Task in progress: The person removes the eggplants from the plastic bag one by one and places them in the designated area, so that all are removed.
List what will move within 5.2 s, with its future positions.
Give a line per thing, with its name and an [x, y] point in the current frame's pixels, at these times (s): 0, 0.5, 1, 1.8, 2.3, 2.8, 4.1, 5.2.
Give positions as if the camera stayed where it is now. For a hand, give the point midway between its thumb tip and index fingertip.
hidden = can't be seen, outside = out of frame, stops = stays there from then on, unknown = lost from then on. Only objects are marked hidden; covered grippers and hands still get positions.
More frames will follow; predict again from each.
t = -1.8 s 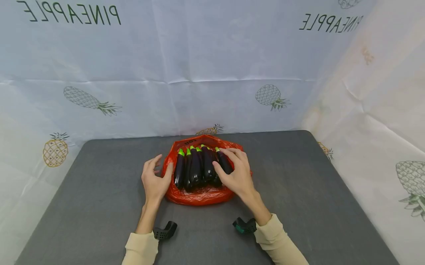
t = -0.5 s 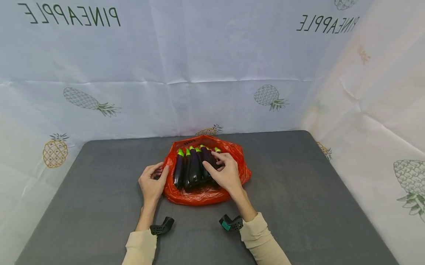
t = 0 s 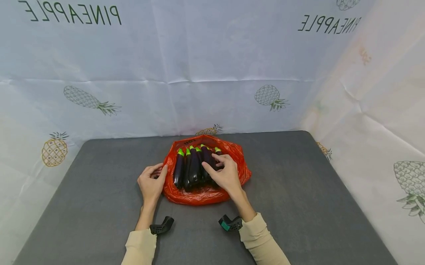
dark purple eggplant with green stem: [208, 162] [208, 162] [208, 159] [214, 148] [241, 140] [253, 140] [254, 152] [254, 153]
right hand: [207, 160] [206, 163] [207, 162] [215, 154] [243, 144] [257, 144] [258, 155] [257, 156]

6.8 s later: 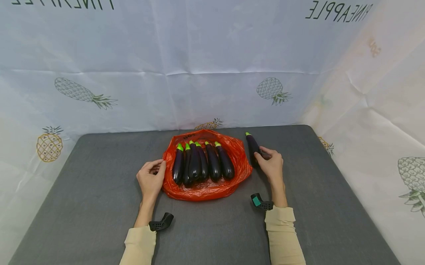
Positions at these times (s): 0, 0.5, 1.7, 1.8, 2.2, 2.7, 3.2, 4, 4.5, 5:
dark purple eggplant with green stem: [195, 160] [195, 160] [195, 160] [195, 160] [195, 160] [195, 160] [195, 160] [194, 158] [194, 158] [196, 151]
right hand: [259, 151] [262, 143] [212, 151] [208, 153] [199, 160] [193, 164] [192, 166] [197, 166] [197, 166] [200, 160]

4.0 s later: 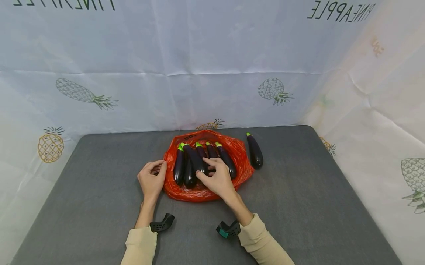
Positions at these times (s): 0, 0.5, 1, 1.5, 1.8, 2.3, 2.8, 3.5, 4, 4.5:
dark purple eggplant with green stem: [195, 159] [195, 159] [197, 152] [204, 147] [210, 143] [220, 137] [231, 133] [256, 130] [268, 137] [268, 142]
right hand: [198, 167] [198, 166] [201, 161] [208, 156] [213, 152] [224, 147] [236, 143] [262, 140] [275, 144] [275, 149]

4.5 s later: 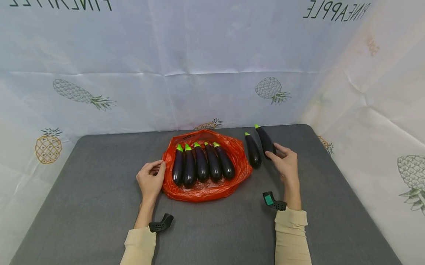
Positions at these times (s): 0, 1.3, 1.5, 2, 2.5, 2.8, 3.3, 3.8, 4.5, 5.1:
right hand: [273, 148] [270, 155] [270, 155] [269, 154] [272, 149] [271, 141] [246, 141] [231, 148] [227, 155] [225, 158]

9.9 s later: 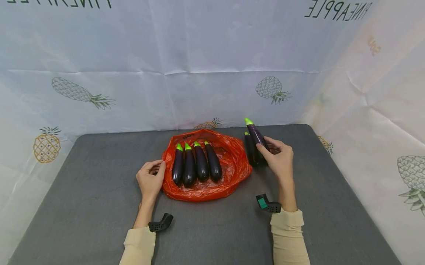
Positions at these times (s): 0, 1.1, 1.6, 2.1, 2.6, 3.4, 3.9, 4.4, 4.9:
dark purple eggplant with green stem: [258, 137] [278, 140] [279, 143] [277, 146] [276, 147] [275, 150] [273, 149] stops
right hand: [262, 141] [284, 142] [285, 145] [283, 148] [281, 149] [281, 152] [281, 155] [279, 154] [278, 152]

